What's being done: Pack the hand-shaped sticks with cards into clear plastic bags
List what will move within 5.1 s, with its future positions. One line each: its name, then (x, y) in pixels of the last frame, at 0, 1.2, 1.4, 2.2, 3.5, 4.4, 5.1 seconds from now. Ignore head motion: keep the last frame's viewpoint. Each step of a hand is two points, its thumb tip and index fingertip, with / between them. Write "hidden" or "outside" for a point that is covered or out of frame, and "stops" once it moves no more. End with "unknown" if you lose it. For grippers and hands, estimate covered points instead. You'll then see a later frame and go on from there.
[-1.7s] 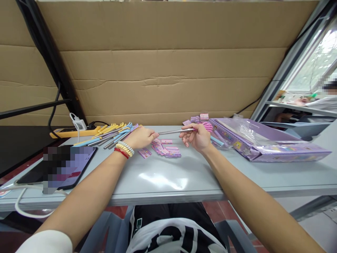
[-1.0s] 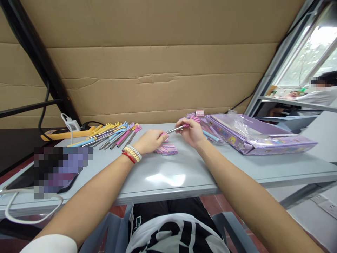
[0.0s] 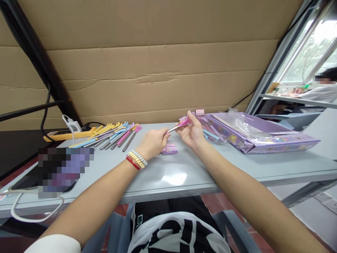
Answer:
pink telescopic hand-shaped stick: (174, 129) (169, 115) (163, 125) (155, 119) (156, 117) (164, 122) (163, 129)
bagged blue stick with card: (210, 134) (210, 134) (210, 134) (210, 134) (210, 134) hidden (200, 128)
left hand: (168, 135)/(168, 137) (123, 119)/(125, 121) (161, 127)/(157, 131) (105, 112)/(108, 118) (133, 109)/(130, 121) (155, 129)/(149, 134) (155, 134)/(149, 138)
right hand: (189, 112)/(189, 121) (249, 108)/(245, 110) (170, 115)/(172, 121) unknown

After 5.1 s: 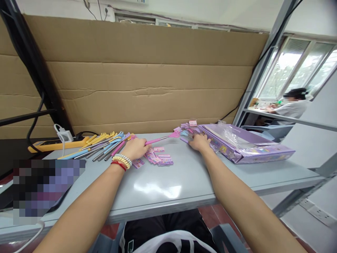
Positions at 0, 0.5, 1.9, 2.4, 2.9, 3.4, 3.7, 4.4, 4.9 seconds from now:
pink telescopic hand-shaped stick: (160, 139) (159, 139) (160, 139) (160, 138) (160, 138) (149, 117) (161, 123) (177, 132) (178, 133)
clear plastic bag: hidden hidden (227, 134) (228, 131) (233, 125) (173, 124) (161, 144) (157, 143) (155, 138)
bagged blue stick with card: (194, 139) (191, 147) (184, 146) stops
left hand: (151, 144)/(145, 148) (150, 144)/(145, 149) (150, 143)/(145, 148) (151, 144)/(145, 149) (151, 144)/(146, 148) (144, 131)/(143, 138) (153, 136)/(152, 141) (155, 132)/(153, 141) (155, 135)/(151, 142)
right hand: (190, 142)/(193, 137) (191, 141)/(190, 140) (230, 135)/(235, 133) (236, 145)/(237, 143) (239, 133)/(238, 133) (174, 128)/(173, 111) (159, 143)/(153, 136) (166, 134)/(154, 139) (168, 135)/(158, 142)

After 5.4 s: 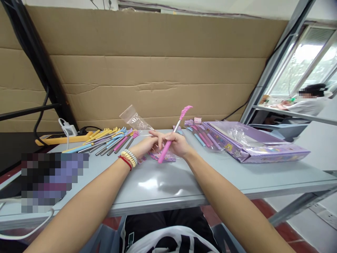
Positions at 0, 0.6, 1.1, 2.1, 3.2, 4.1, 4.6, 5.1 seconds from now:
pink telescopic hand-shaped stick: (174, 132) (175, 130) (176, 137) (171, 134) (148, 126) (142, 127) (145, 127) (142, 129)
clear plastic bag: (139, 123) (147, 130) (138, 121) (145, 125) (140, 121) (135, 122) (143, 124) (144, 132)
left hand: (163, 140)/(162, 145) (161, 138)/(159, 133) (153, 128)/(151, 128) (152, 126)/(150, 127) (159, 128)/(157, 128) (145, 121)/(147, 124) (153, 125)/(153, 128) (149, 128)/(150, 131)
right hand: (167, 139)/(163, 149) (168, 138)/(161, 141) (163, 135)/(165, 136) (166, 132)/(177, 141) (159, 133)/(160, 126) (160, 138)/(159, 131) (157, 148)/(157, 136) (156, 162)/(146, 136)

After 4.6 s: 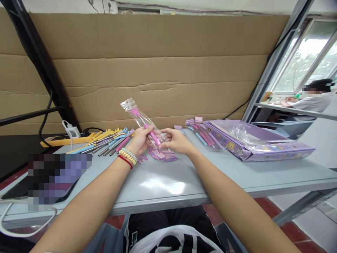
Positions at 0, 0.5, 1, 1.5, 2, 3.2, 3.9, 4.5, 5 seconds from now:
pink telescopic hand-shaped stick: (146, 127) (143, 129) (145, 127) (150, 127) (153, 131) (162, 141) (157, 123) (145, 128) (143, 127)
clear plastic bag: (143, 124) (145, 132) (144, 127) (149, 124) (152, 128) (164, 139) (157, 117) (146, 128) (145, 129)
left hand: (154, 125)/(154, 128) (150, 128)/(150, 131) (153, 127)/(153, 129) (160, 131)/(159, 134) (163, 143)/(164, 135) (164, 153)/(166, 148) (165, 136)/(163, 136) (151, 128)/(152, 130) (148, 125)/(148, 128)
right hand: (158, 147)/(158, 136) (157, 161)/(147, 136) (154, 153)/(153, 150) (154, 144)/(159, 144) (157, 137)/(163, 137) (177, 123)/(181, 119) (154, 145)/(154, 137) (166, 150)/(157, 125) (161, 147)/(158, 128)

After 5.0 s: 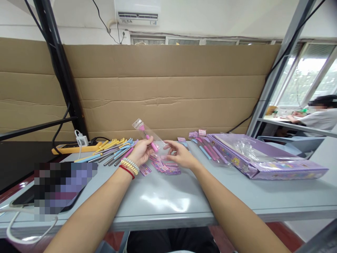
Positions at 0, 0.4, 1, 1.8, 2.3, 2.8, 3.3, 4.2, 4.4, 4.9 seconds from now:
pink telescopic hand-shaped stick: (148, 139) (149, 138) (158, 139) (160, 141) (155, 149) (152, 147) (152, 141) (154, 138) (157, 138) (154, 135)
clear plastic bag: (150, 141) (149, 136) (157, 133) (159, 136) (151, 144) (144, 138) (146, 135) (148, 131) (153, 130) (147, 129)
left hand: (154, 137)/(153, 140) (157, 138)/(154, 142) (167, 147)/(163, 149) (167, 147)/(164, 151) (148, 132)/(145, 136) (144, 130)/(142, 133) (158, 139)/(155, 139) (161, 139)/(158, 139) (165, 143)/(163, 146) (162, 141)/(160, 145)
right hand: (165, 159)/(163, 140) (159, 162)/(156, 147) (159, 162)/(166, 160) (159, 162)/(159, 156) (165, 171)/(165, 169) (164, 167)/(162, 166) (164, 160)/(162, 161) (160, 160)/(158, 157) (159, 155)/(159, 155) (163, 154)/(164, 144)

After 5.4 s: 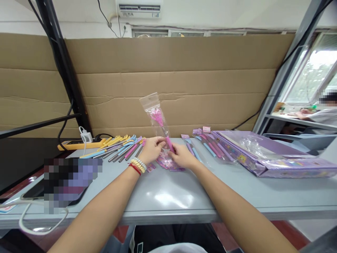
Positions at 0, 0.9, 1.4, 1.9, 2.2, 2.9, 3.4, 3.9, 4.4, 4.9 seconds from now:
pink telescopic hand-shaped stick: (165, 133) (173, 131) (171, 135) (173, 143) (176, 139) (176, 152) (170, 148) (170, 151) (168, 156) (168, 156)
clear plastic bag: (159, 125) (173, 123) (170, 128) (173, 138) (179, 133) (175, 145) (170, 143) (169, 146) (166, 149) (165, 151)
left hand: (166, 143)/(170, 143) (166, 147)/(171, 150) (165, 150)/(168, 151) (170, 152)/(171, 150) (170, 150)/(171, 147) (174, 152)/(173, 152) (170, 146)/(166, 147) (169, 142)/(167, 145) (173, 146)/(169, 151) (174, 143)/(170, 149)
right hand: (168, 152)/(167, 151) (166, 154)/(165, 152) (166, 157)/(167, 152) (168, 145)/(169, 149) (174, 138)/(176, 143) (169, 146)/(172, 148) (167, 143)/(170, 147) (167, 146)/(171, 149) (165, 152)/(166, 154) (164, 152)/(167, 155)

